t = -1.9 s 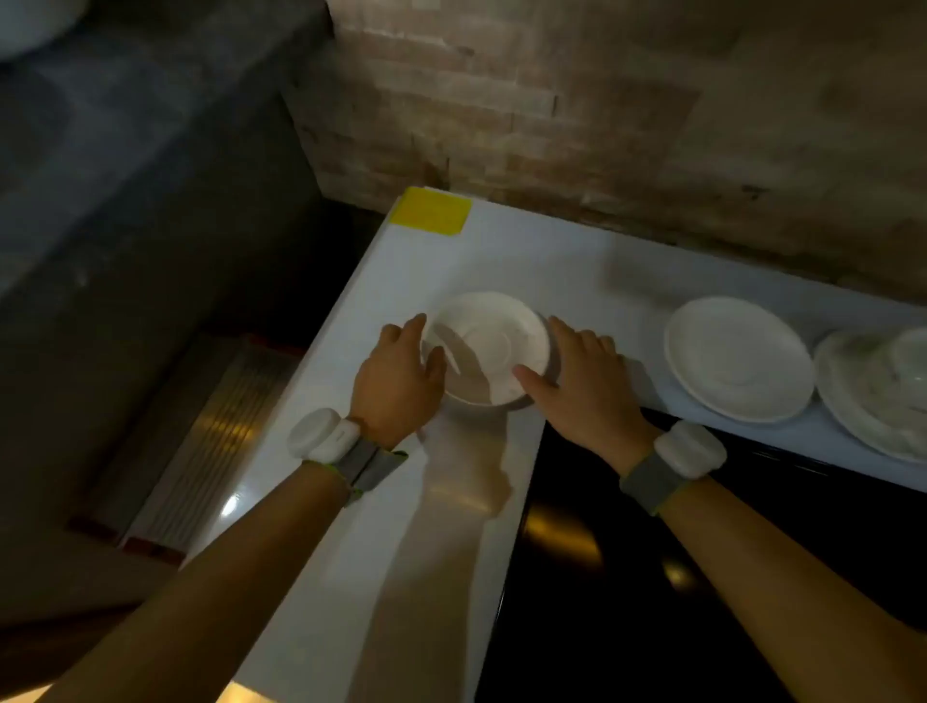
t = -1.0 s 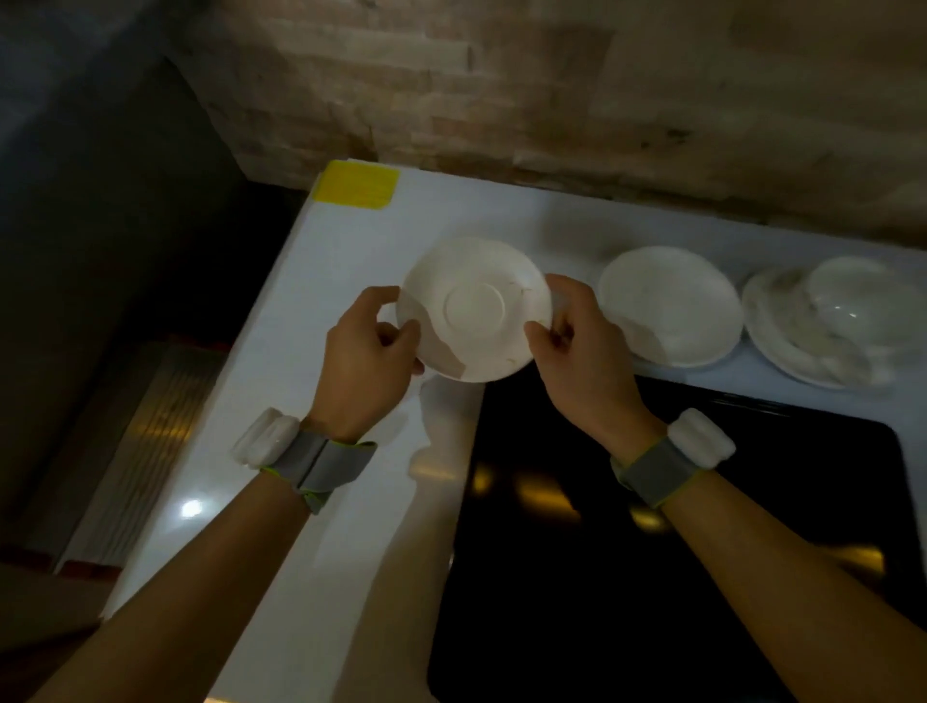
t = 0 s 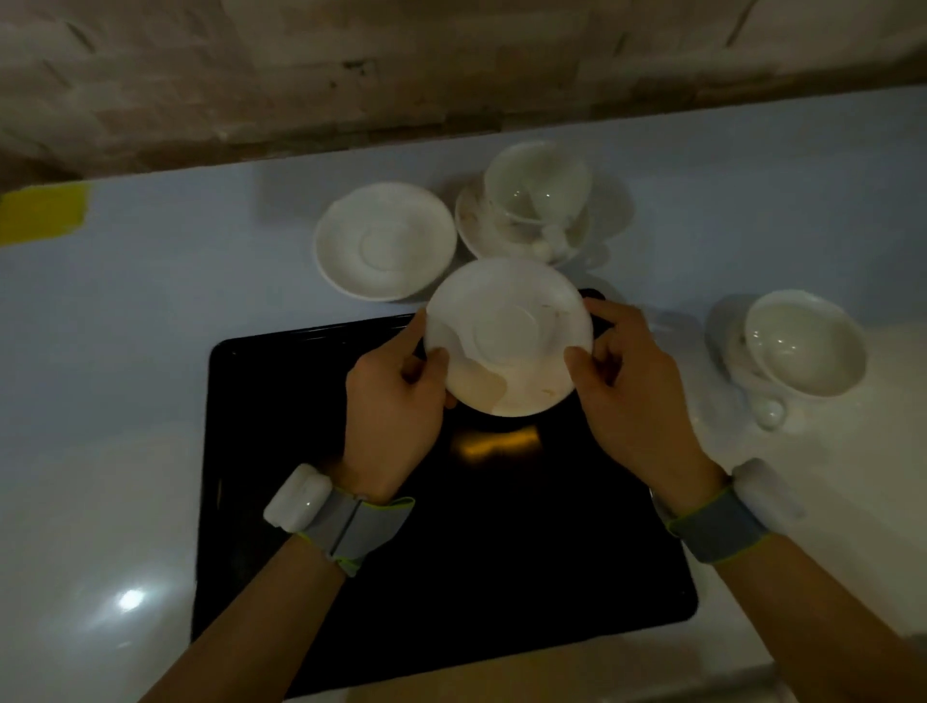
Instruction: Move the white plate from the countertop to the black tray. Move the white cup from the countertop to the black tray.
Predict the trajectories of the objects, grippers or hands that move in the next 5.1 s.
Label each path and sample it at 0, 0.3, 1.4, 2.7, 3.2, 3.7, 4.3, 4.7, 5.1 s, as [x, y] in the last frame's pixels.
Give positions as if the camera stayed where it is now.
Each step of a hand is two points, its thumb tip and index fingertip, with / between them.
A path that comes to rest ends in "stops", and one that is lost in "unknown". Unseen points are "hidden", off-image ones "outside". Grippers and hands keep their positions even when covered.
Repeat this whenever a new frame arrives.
white saucer with faint marks: [508, 336] [542, 348] [552, 362] stops
white cup with handle: [801, 349] [801, 349] [801, 349] [801, 349] [795, 346] [770, 329] [606, 319] [470, 329] [348, 350]
left hand: [436, 344]/[434, 292] [475, 354]/[468, 305] [496, 371]/[473, 324] [759, 330]/[727, 286] [752, 350]/[756, 302] [720, 338]/[720, 281] [559, 339]/[557, 281] [424, 355]/[419, 297] [300, 379]/[298, 320]
right hand: [573, 346]/[583, 301] [602, 362]/[614, 319] [605, 375]/[619, 325] [862, 353]/[910, 313] [841, 360]/[841, 321] [827, 341]/[826, 300] [664, 322]/[650, 278] [519, 326]/[508, 281] [392, 343]/[377, 297]

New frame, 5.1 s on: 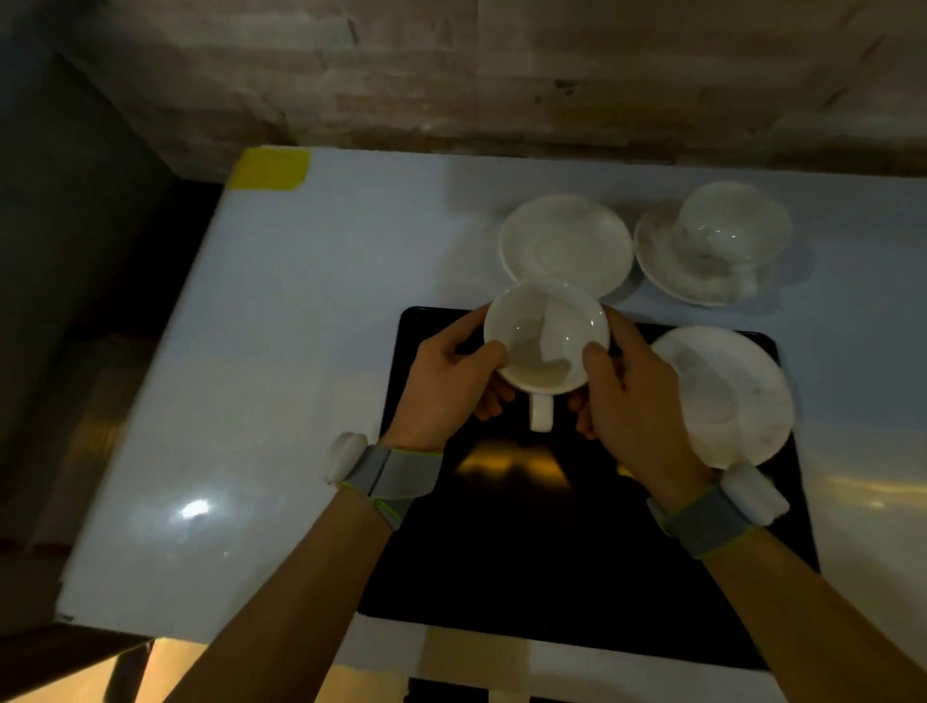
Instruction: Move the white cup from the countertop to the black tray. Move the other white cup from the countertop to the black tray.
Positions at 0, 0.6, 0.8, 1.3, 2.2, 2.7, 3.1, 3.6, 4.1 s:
white cup with handle: [546, 339] [443, 335] [439, 333] stops
white cup with handle: [731, 232] [731, 232] [731, 232] [731, 232] [731, 232] [731, 232] [729, 226] [730, 228] [698, 237]
left hand: [500, 354]/[501, 303] [398, 346]/[401, 299] [395, 343]/[399, 299] [393, 341]/[397, 310] [491, 237]/[491, 245] [699, 235]/[670, 209] [696, 240]/[675, 211] [688, 249]/[676, 212] [653, 257]/[630, 211]
right hand: [592, 342]/[584, 299] [481, 337]/[479, 301] [476, 337]/[473, 303] [462, 335]/[466, 308] [653, 270]/[656, 262] [779, 250]/[812, 233] [758, 242]/[772, 220] [751, 246]/[774, 218] [720, 268]/[742, 230]

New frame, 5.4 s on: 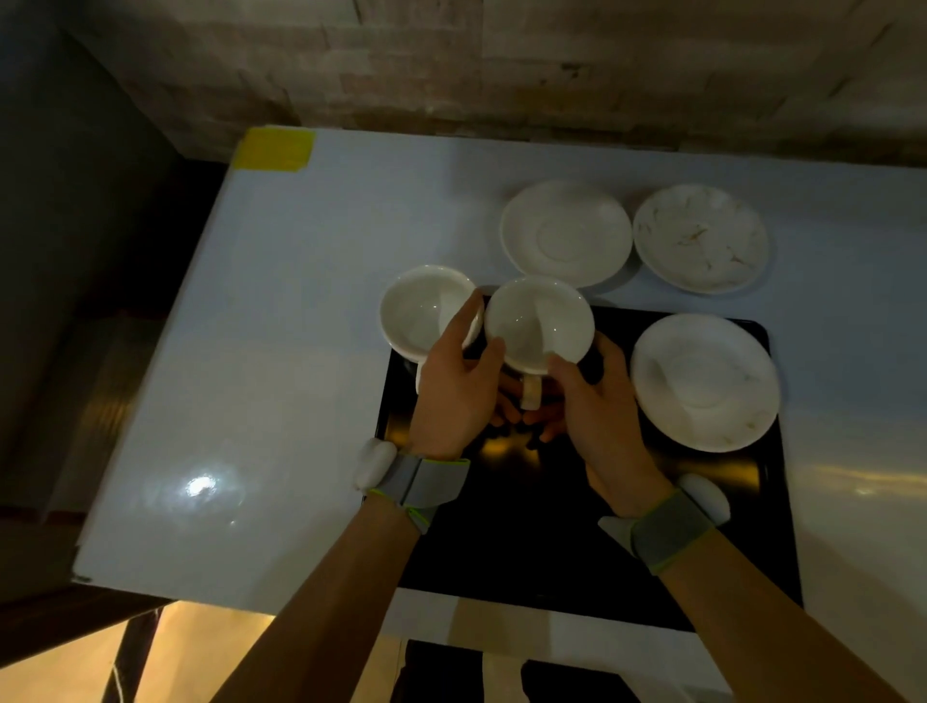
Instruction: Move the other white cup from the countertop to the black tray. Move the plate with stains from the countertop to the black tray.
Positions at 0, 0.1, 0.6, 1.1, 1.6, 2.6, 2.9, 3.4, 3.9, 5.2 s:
white saucer with brown stains: [701, 239] [701, 239] [701, 239] [701, 239] [701, 239] [718, 246] [735, 267] [726, 345] [714, 376] [704, 390]
left hand: [502, 339]/[484, 288] [500, 337]/[478, 286] [501, 329]/[474, 302] [548, 273]/[553, 285] [675, 245]/[651, 203] [667, 264]/[644, 227] [669, 290]/[654, 231] [667, 362]/[658, 296] [654, 389]/[643, 320] [660, 370]/[618, 319]
right hand: [553, 351]/[581, 325] [551, 350]/[580, 324] [557, 350]/[583, 321] [703, 279]/[673, 307] [776, 242]/[796, 243] [778, 262]/[781, 242] [798, 289]/[803, 267] [789, 374]/[798, 349] [776, 405]/[782, 381] [771, 401]/[799, 367]

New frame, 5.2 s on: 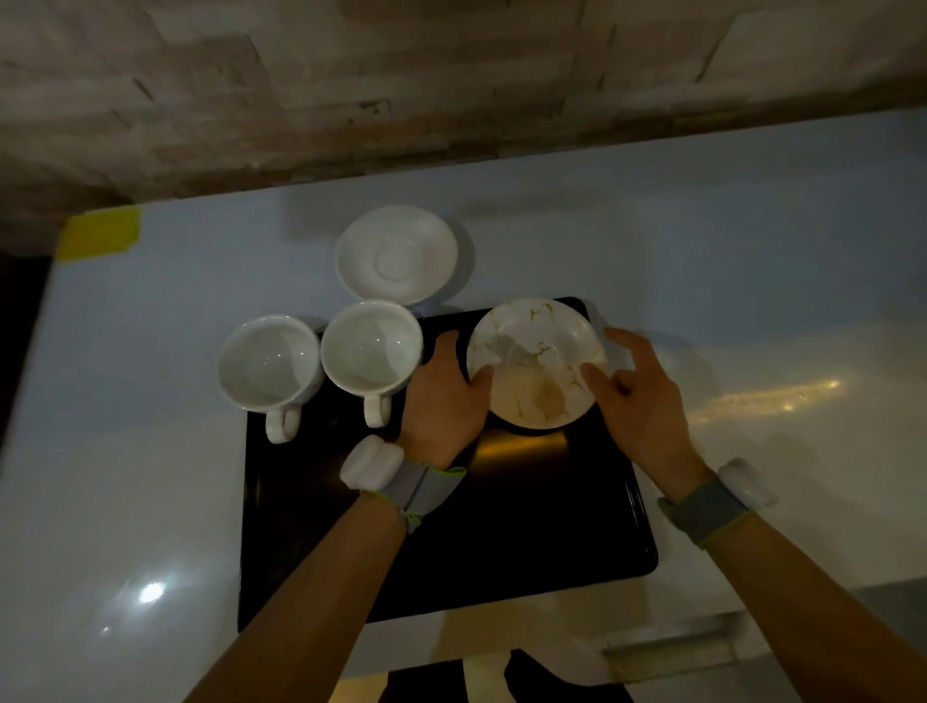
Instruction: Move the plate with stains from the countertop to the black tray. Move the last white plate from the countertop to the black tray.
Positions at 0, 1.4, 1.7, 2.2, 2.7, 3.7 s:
plain white saucer: [395, 257] [400, 259] [427, 242] [504, 271] [543, 343] [541, 363]
left hand: [490, 363]/[452, 326] [344, 273]/[339, 261] [365, 256]/[365, 231] [437, 289]/[437, 259] [474, 355]/[477, 320] [479, 370]/[474, 327]
right hand: [588, 367]/[605, 331] [437, 264]/[456, 251] [470, 254]/[488, 242] [557, 285]/[574, 270] [598, 356]/[612, 315] [593, 374]/[606, 333]

